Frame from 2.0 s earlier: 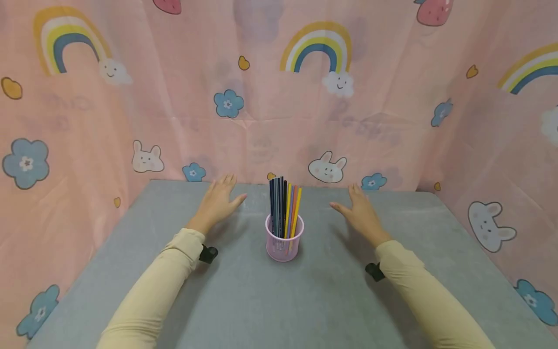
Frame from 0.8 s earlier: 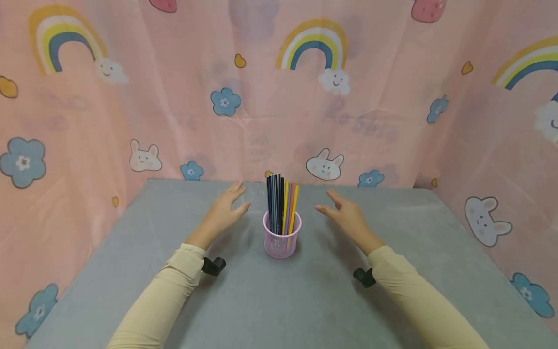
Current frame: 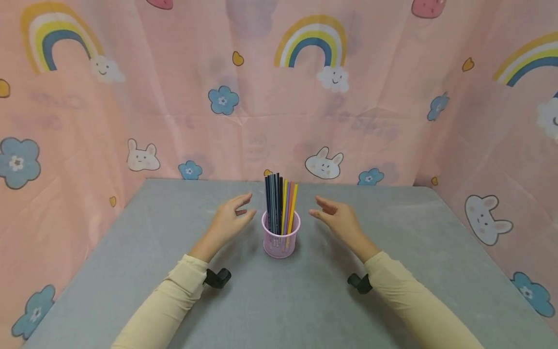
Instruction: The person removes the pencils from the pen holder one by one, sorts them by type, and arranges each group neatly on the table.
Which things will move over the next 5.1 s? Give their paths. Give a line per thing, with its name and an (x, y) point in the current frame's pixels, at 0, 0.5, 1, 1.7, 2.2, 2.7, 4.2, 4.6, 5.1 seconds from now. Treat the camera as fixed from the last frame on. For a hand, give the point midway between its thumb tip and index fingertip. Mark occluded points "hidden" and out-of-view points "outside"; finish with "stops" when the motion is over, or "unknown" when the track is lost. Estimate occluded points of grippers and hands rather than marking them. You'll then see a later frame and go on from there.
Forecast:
yellow pencil with blue eraser: (292, 216) (292, 216) (292, 216) (292, 216) (292, 216) (292, 215) (301, 200) (307, 190) (319, 191)
left hand: (263, 201) (266, 206) (271, 209) (273, 211) stops
right hand: (319, 203) (317, 206) (312, 207) (306, 203) (305, 202) (302, 200) (312, 179) (321, 168) (329, 169)

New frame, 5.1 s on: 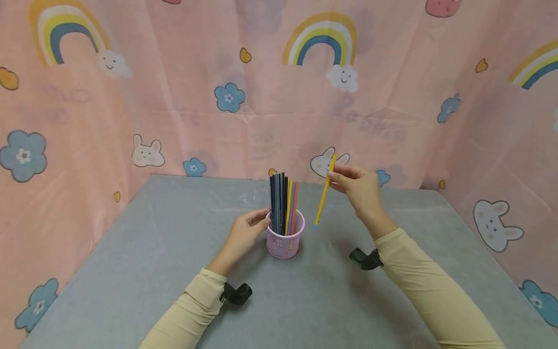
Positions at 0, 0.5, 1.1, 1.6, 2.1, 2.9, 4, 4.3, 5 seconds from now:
yellow pencil with blue eraser: (325, 192) (326, 204) (324, 218) (321, 228) (319, 235) (317, 237) (315, 241) stops
right hand: (337, 170) (335, 182) (332, 195) (328, 204) (325, 211) (325, 214) (322, 222) (326, 214) (316, 197)

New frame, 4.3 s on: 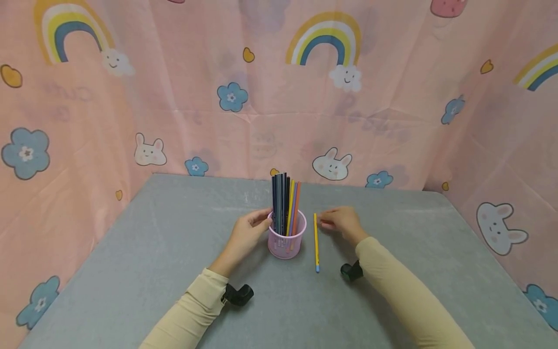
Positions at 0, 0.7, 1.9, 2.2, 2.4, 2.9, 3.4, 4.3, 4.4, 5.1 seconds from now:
orange pencil with yellow eraser: (296, 214) (296, 214) (296, 215) (296, 216) (298, 213) (303, 205) (304, 197) (314, 191) (317, 192) (328, 203)
right hand: (328, 214) (318, 198) (305, 196) (305, 195) (307, 192) (312, 183) (314, 173) (325, 165) (326, 166) (337, 177)

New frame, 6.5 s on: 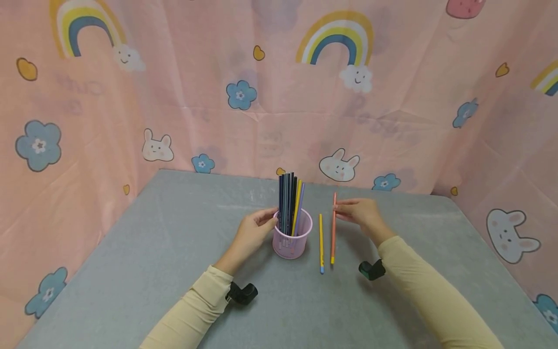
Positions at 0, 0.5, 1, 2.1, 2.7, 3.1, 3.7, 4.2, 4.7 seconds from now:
orange pencil with yellow eraser: (334, 228) (331, 234) (330, 237) (329, 243) stops
right hand: (343, 204) (340, 210) (338, 214) (336, 221) (336, 222) (340, 210) (324, 198) (318, 195) (312, 194)

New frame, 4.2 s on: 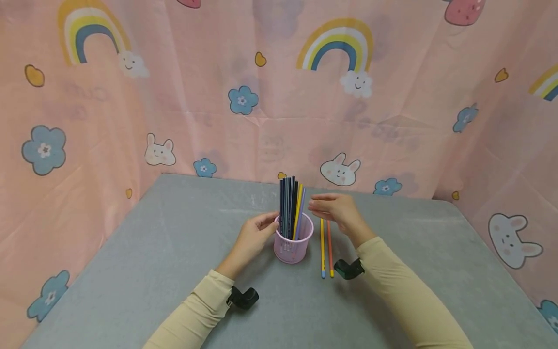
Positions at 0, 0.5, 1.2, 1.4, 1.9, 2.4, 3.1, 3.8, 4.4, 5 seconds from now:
purple pencil with orange eraser: (301, 219) (301, 219) (300, 218) (300, 219) (302, 215) (305, 210) (320, 195) (340, 207) (345, 221) (344, 230)
right hand: (319, 198) (313, 197) (309, 196) (310, 196) (314, 192) (317, 184) (335, 166) (352, 179) (354, 192) (353, 203)

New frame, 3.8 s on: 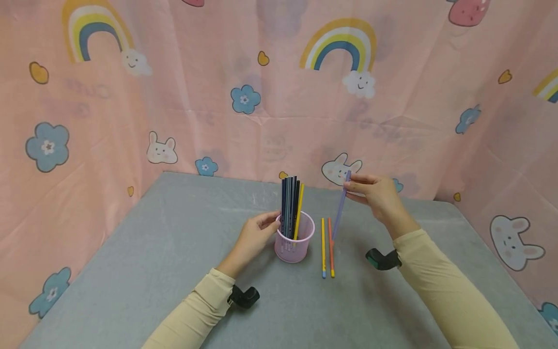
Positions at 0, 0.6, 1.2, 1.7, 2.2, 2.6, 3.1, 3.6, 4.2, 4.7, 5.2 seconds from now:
purple pencil with orange eraser: (342, 207) (347, 221) (345, 231) (343, 239) (341, 242) (340, 244) (339, 245) stops
right hand: (354, 180) (356, 192) (354, 204) (351, 211) (349, 214) (347, 217) (345, 220) (345, 222) (347, 221) (333, 203) (322, 198)

